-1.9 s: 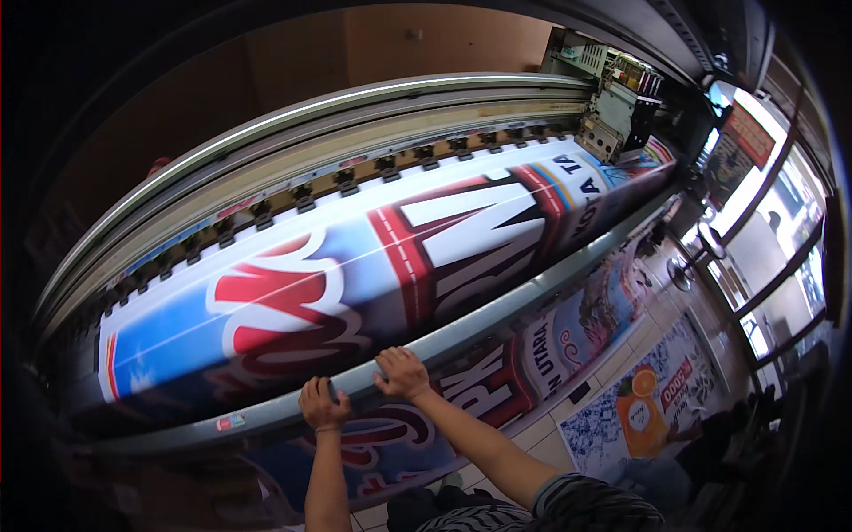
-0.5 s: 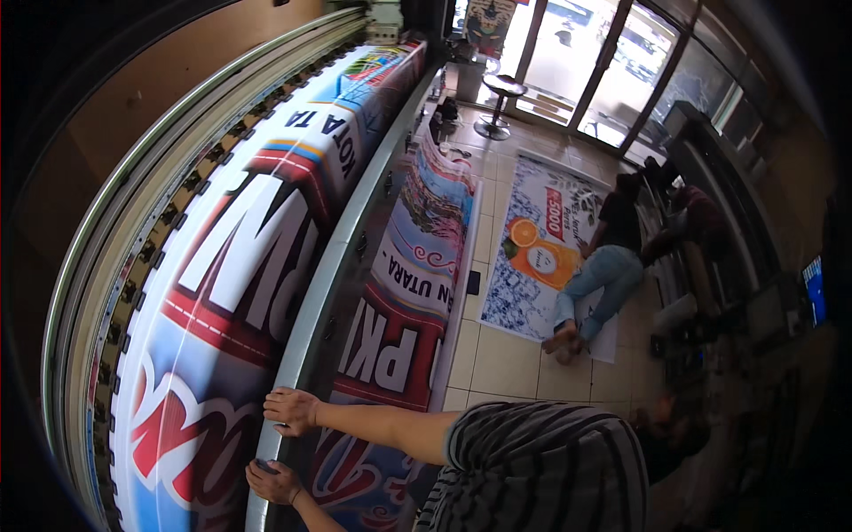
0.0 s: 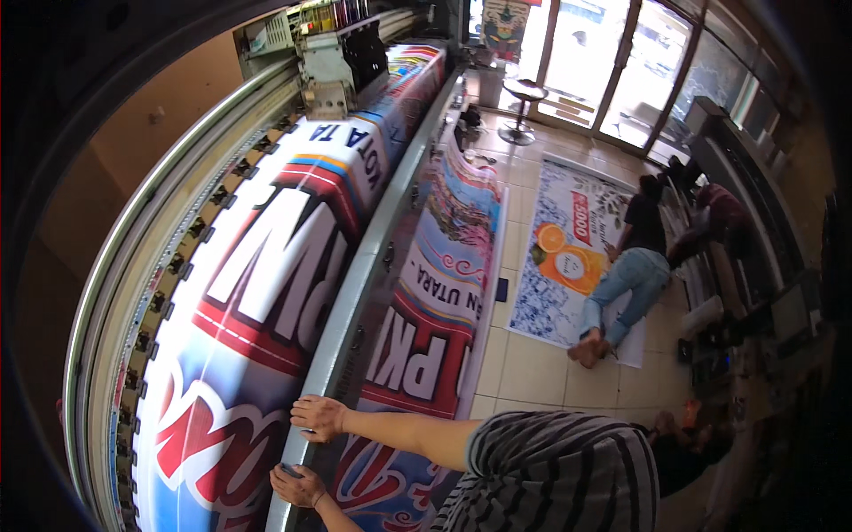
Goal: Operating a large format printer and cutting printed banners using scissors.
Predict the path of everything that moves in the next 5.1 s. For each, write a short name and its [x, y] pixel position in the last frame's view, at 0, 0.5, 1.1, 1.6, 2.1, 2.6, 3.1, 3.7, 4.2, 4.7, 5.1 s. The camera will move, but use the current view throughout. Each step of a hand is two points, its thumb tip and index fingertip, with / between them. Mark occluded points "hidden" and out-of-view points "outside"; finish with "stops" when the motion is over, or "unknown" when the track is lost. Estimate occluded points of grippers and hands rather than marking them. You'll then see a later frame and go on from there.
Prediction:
large blue and red printed banner: [415, 356] [415, 356] [415, 356] [415, 356] [415, 356] [415, 356] [415, 356] [415, 356] [402, 394] [399, 387] [397, 388]
left hand: [290, 465]/[276, 467] [298, 465]/[281, 466] [305, 462]/[287, 463] [300, 455]/[282, 458] [325, 467]/[278, 459] [326, 478]/[282, 462] outside outside unknown
right hand: [304, 435]/[296, 421] [309, 433]/[300, 419] [311, 427]/[302, 413] [307, 425]/[295, 410] [479, 436]/[473, 428] [524, 465]/[521, 459] [523, 480]/[522, 472] [498, 472]/[495, 467] [459, 441]/[450, 441] [455, 439]/[445, 439] [462, 441]/[454, 441]

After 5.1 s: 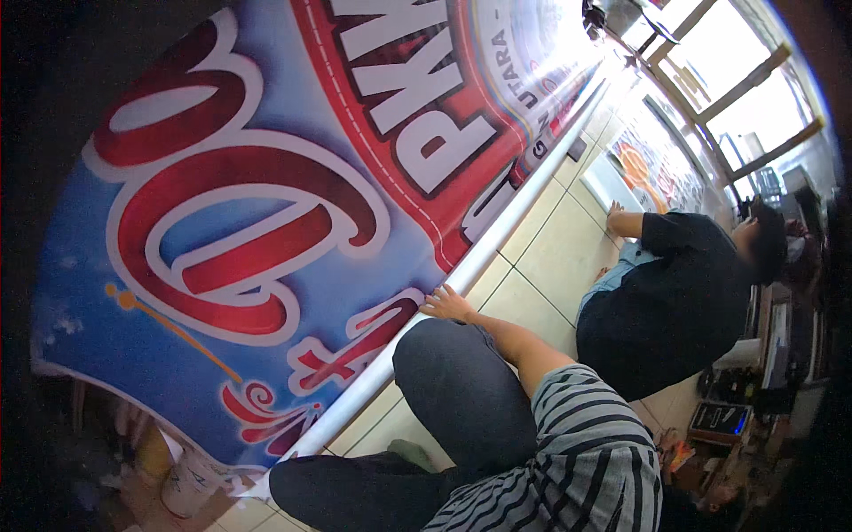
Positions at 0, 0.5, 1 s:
left hand: [307, 474]/[302, 463] [301, 443]/[292, 427] [304, 413]/[293, 398]
right hand: [430, 314]/[418, 307] [426, 290]/[411, 280] [440, 265]/[423, 259]

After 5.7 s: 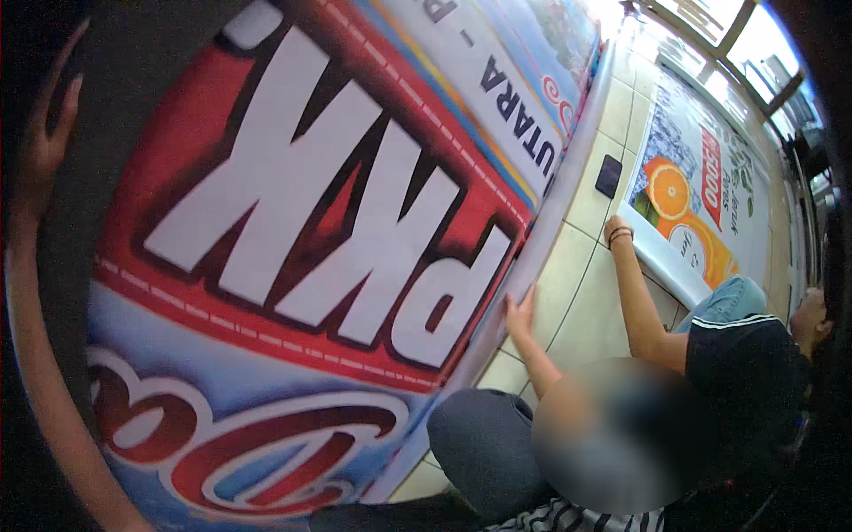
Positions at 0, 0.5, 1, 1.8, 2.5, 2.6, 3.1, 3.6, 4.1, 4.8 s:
large blue and red printed banner: [359, 306] [367, 360] [364, 340] [387, 338] [376, 334] [377, 330] [347, 334] stops
right hand: [505, 296]/[531, 279] [457, 424]/[456, 413] [451, 406]/[450, 390] [509, 329]/[504, 323] [488, 344]/[474, 330] [488, 345]/[477, 325] [504, 374]/[508, 354] [465, 513]/[469, 481] unknown

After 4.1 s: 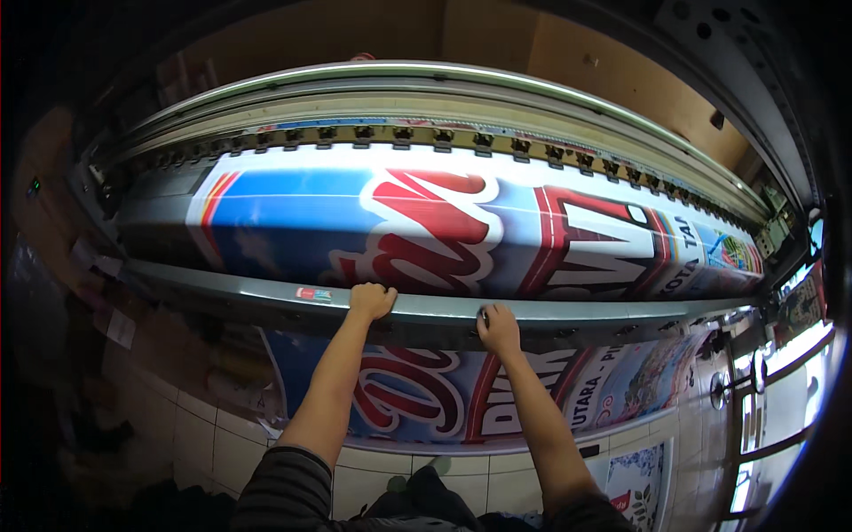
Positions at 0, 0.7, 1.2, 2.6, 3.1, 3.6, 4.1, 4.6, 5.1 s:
right hand: [478, 319]/[482, 309] [461, 305]/[469, 313] [460, 303]/[466, 307] [467, 303]/[474, 307] [471, 301]/[478, 306] [468, 304]/[474, 309] [462, 306]/[471, 307] [458, 306]/[469, 303] [455, 306]/[466, 303]

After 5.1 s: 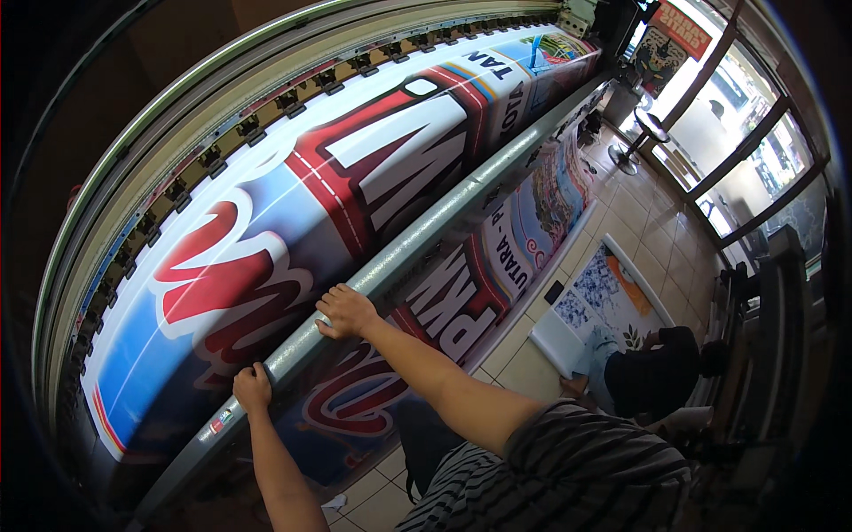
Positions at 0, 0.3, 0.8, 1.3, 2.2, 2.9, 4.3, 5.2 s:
left hand: [255, 361]/[255, 377] [253, 362]/[253, 376] [276, 372]/[260, 362] [283, 364]/[267, 365] [234, 425]/[212, 423] [229, 421]/[216, 420] [218, 407]/[224, 417] [214, 408]/[215, 419]
right hand: [317, 323]/[324, 309] [316, 324]/[324, 311] [316, 324]/[324, 311] [324, 319]/[332, 306] [332, 309]/[336, 297] [263, 381]/[265, 369] [257, 384]/[270, 367] unknown

